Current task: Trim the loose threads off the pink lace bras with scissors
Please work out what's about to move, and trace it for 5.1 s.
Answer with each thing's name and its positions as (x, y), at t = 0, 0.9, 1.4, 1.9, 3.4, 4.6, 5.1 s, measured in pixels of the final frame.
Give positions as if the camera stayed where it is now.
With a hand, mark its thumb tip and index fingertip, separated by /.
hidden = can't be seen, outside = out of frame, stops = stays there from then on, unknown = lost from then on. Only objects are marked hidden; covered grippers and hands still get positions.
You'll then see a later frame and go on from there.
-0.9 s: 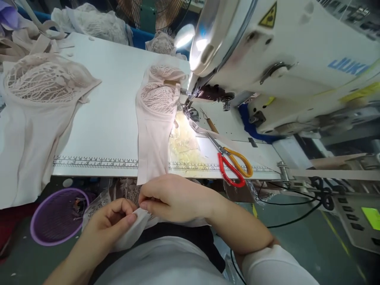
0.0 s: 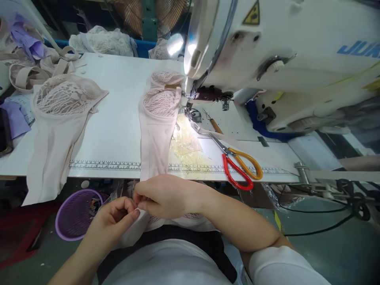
red and yellow handled scissors: (233, 161) (233, 161) (233, 161) (234, 161) (165, 229) hidden (236, 188)
pink lace bra: (157, 222) (156, 226) (152, 233) (156, 210) (144, 218) (164, 218) (161, 216)
left hand: (141, 209)/(131, 219) (137, 206)/(134, 223) (131, 218)/(126, 240) (123, 200)/(127, 215) (122, 215)/(117, 236) (136, 223)/(151, 221) (137, 215)/(136, 222)
right hand: (141, 206)/(140, 209) (140, 205)/(140, 207) (140, 217)/(139, 218) (234, 171)/(236, 165) (150, 270)/(167, 247) unknown

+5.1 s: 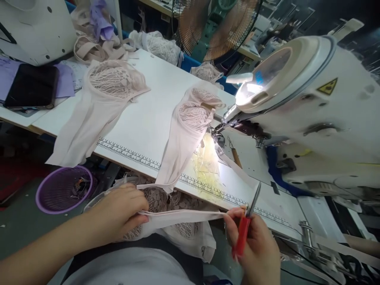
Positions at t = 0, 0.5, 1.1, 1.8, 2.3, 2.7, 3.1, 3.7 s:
red and yellow handled scissors: (245, 223) (177, 230) (186, 233) (161, 251) (174, 220) (182, 206) (188, 200) (187, 229)
pink lace bra: (169, 222) (154, 229) (139, 230) (115, 252) (145, 237) (154, 234) (163, 235) (157, 231)
left hand: (145, 211)/(142, 217) (139, 220)/(150, 222) (121, 197)/(123, 202) (134, 220)/(149, 230) (144, 208)/(151, 213) (153, 205)/(147, 218) (167, 205)/(159, 211) (165, 202)/(159, 206)
right hand: (226, 213)/(234, 217) (173, 235)/(180, 238) (172, 242)/(179, 240) (149, 229)/(156, 228) (153, 218)/(163, 213) (158, 210)/(169, 202) (166, 201)/(175, 194) (180, 251)/(196, 235)

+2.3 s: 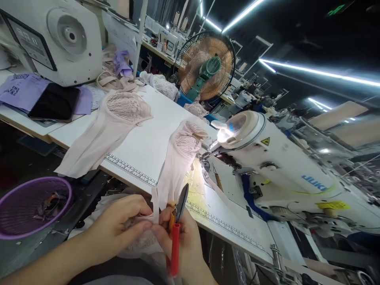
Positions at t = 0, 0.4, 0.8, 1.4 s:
red and yellow handled scissors: (176, 224) (184, 211) (187, 206) (181, 241)
pink lace bra: (145, 247) (154, 243) (162, 244) (155, 242)
left hand: (147, 219)/(151, 224) (154, 217)/(148, 229) (165, 217)/(158, 223) (163, 215)/(156, 220)
right hand: (152, 230)/(161, 225) (159, 221)/(168, 214) (166, 212)/(174, 207) (172, 267)/(186, 251)

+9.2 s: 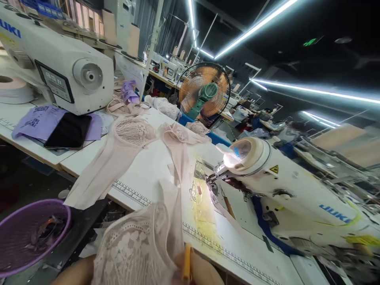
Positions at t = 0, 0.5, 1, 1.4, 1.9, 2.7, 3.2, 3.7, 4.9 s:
red and yellow handled scissors: hidden hidden (188, 284) (185, 266) (176, 245) (176, 242) (169, 242) outside hidden
pink lace bra: hidden (123, 274) outside outside outside outside outside (169, 284) hidden

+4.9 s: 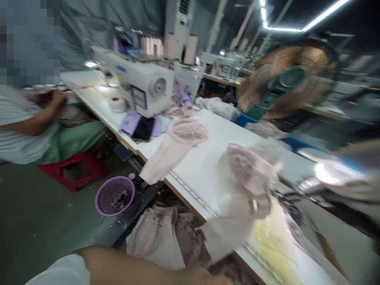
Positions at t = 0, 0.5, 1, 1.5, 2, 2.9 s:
pink lace bra: hidden hidden outside (198, 271) outside outside

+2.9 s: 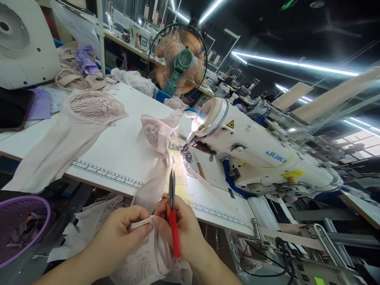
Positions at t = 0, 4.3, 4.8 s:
red and yellow handled scissors: (172, 212) (190, 214) (176, 214)
pink lace bra: (159, 141) (143, 202) (136, 221)
right hand: (152, 221)/(160, 215) (169, 229)/(175, 218) unknown

